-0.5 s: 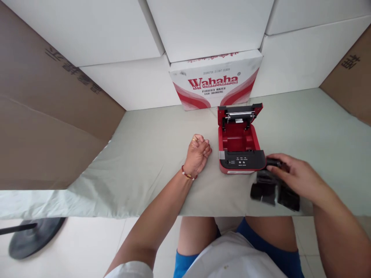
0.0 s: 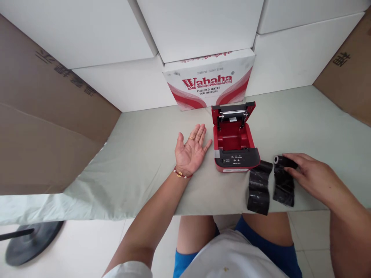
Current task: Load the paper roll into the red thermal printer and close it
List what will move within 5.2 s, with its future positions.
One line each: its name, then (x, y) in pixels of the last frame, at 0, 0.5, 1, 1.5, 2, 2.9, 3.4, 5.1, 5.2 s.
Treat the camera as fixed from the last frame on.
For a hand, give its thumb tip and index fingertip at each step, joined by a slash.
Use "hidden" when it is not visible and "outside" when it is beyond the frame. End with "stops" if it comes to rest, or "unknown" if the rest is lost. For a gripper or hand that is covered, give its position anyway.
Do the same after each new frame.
red and black thermal printer's hinged lid: (233, 114) (233, 114) (233, 114) (233, 114) (232, 126) (233, 132) (232, 112) stops
black paper roll with white core: (285, 162) (257, 148) (231, 136) (230, 141) (230, 141) hidden hidden (298, 154) (288, 158)
left hand: (183, 129)/(200, 126) (203, 139)/(183, 149) (202, 144)/(194, 158) (231, 168)/(232, 158) (237, 171)/(244, 161) (225, 169)/(231, 163) (216, 154)/(210, 125) (219, 156)/(214, 127) (219, 156)/(214, 128)

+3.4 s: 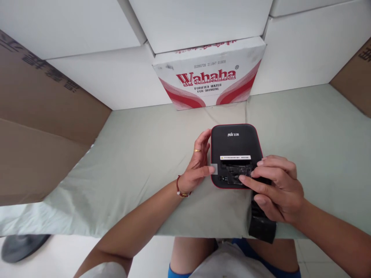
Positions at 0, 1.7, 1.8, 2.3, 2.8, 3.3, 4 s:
black paper roll with white core: (261, 206) (261, 206) (261, 206) (280, 204) (235, 147) (227, 148) (227, 148)
black paper roll with white core: hidden (314, 172) (300, 173) (291, 173) stops
left hand: (213, 168)/(208, 130) (217, 170)/(213, 133) (217, 169)/(213, 133) (217, 169)/(214, 134) (218, 168)/(214, 134) (218, 170)/(214, 134) (229, 191)/(238, 182)
right hand: (255, 193)/(237, 180) (308, 175)/(306, 165) (298, 177)/(296, 169) (287, 209)/(268, 193) (241, 149)/(236, 142) (234, 150)/(226, 143) (271, 154)/(256, 133)

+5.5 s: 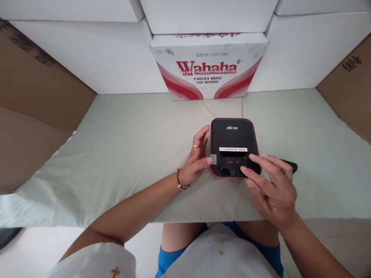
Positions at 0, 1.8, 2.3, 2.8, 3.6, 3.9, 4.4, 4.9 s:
red and black thermal printer's hinged lid: (234, 135) (234, 135) (234, 135) (234, 135) (234, 135) (235, 120) (233, 134) (233, 136)
black paper roll with white core: hidden (274, 173) (256, 181) stops
black paper roll with white core: (288, 166) hidden (284, 166) (244, 146) (229, 143) stops
left hand: (210, 162)/(207, 128) (215, 161)/(213, 131) (215, 161)/(213, 132) (214, 160)/(213, 134) (227, 179)/(242, 172) (234, 180)/(243, 172) (238, 180)/(244, 175) (234, 182)/(242, 177)
right hand: (250, 177)/(241, 170) (274, 175)/(267, 168) (284, 171)/(279, 162) (243, 153)/(235, 144) unknown

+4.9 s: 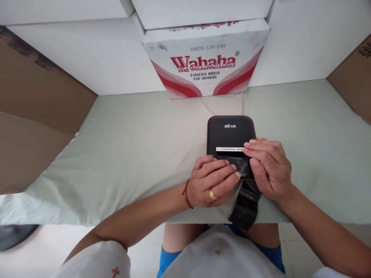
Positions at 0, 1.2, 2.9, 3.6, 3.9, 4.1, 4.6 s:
red and black thermal printer's hinged lid: (231, 134) (235, 107) stops
black paper roll with white core: (252, 186) (252, 186) (276, 178) (230, 135) (227, 140) stops
left hand: (231, 185)/(240, 179) (214, 160)/(206, 119) (213, 157)/(211, 123) (215, 158)/(212, 122) (215, 157)/(211, 123) (213, 165)/(210, 138) (223, 179)/(233, 177)
right hand: (251, 159)/(243, 154) (243, 154)/(238, 161) (274, 187)/(263, 166) (234, 136)/(226, 128) (239, 164)/(230, 158) (246, 183)/(234, 169) (276, 115)/(270, 95)

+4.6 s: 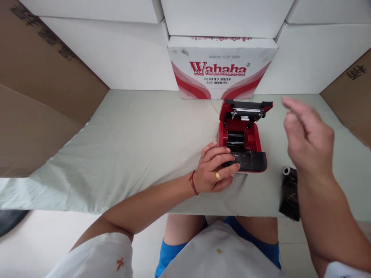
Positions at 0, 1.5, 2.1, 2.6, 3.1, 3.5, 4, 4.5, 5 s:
black paper roll with white core: (235, 138) (235, 138) (235, 138) (235, 136) (280, 174) (261, 179) stops
black paper roll with white core: (291, 173) (291, 173) hidden hidden hidden (295, 175) (285, 166) (237, 135) (235, 139)
left hand: (231, 173)/(242, 170) (225, 154)/(215, 123) (225, 155)/(220, 123) (225, 154)/(221, 124) (224, 154)/(221, 124) (225, 153)/(221, 124) (224, 152)/(221, 124) (228, 169)/(234, 148) (233, 175)/(249, 166)
right hand: (282, 118)/(277, 102) (257, 173)/(243, 163) (255, 149)/(244, 154) (241, 140)/(239, 136) (274, 176)/(269, 168) (295, 176)/(288, 167) (272, 175)/(262, 159) (239, 137)/(232, 132) (277, 97)/(271, 88)

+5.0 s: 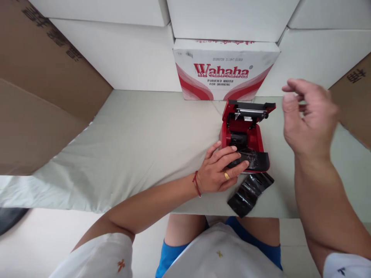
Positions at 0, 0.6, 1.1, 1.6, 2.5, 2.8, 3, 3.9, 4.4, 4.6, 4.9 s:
red and black thermal printer's hinged lid: (249, 111) (244, 133) (245, 134) (249, 111) stops
black paper roll with white core: (264, 178) (264, 178) (264, 178) (264, 178) (264, 178) (264, 178) (264, 178) (244, 136) (238, 137) stops
black paper roll with white core: (239, 140) hidden hidden hidden (241, 137) (313, 163) (293, 174) (289, 177) stops
left hand: (236, 175)/(252, 166) (237, 174)/(250, 168) (224, 153)/(233, 140) (226, 152)/(218, 119) (227, 153)/(224, 125) (227, 153)/(224, 125) (226, 153)/(224, 125) (227, 153)/(224, 125) (226, 159)/(226, 134) (232, 174)/(241, 156) (233, 172)/(239, 147)
right hand: (281, 98)/(275, 90) (265, 156)/(251, 146) (264, 151)/(251, 146) (263, 175)/(254, 168) (245, 142)/(242, 136) (303, 167)/(302, 158) (290, 174)/(287, 168) (244, 137)/(239, 131) (239, 139)/(235, 132) (280, 106)/(272, 109) (270, 105)/(265, 97)

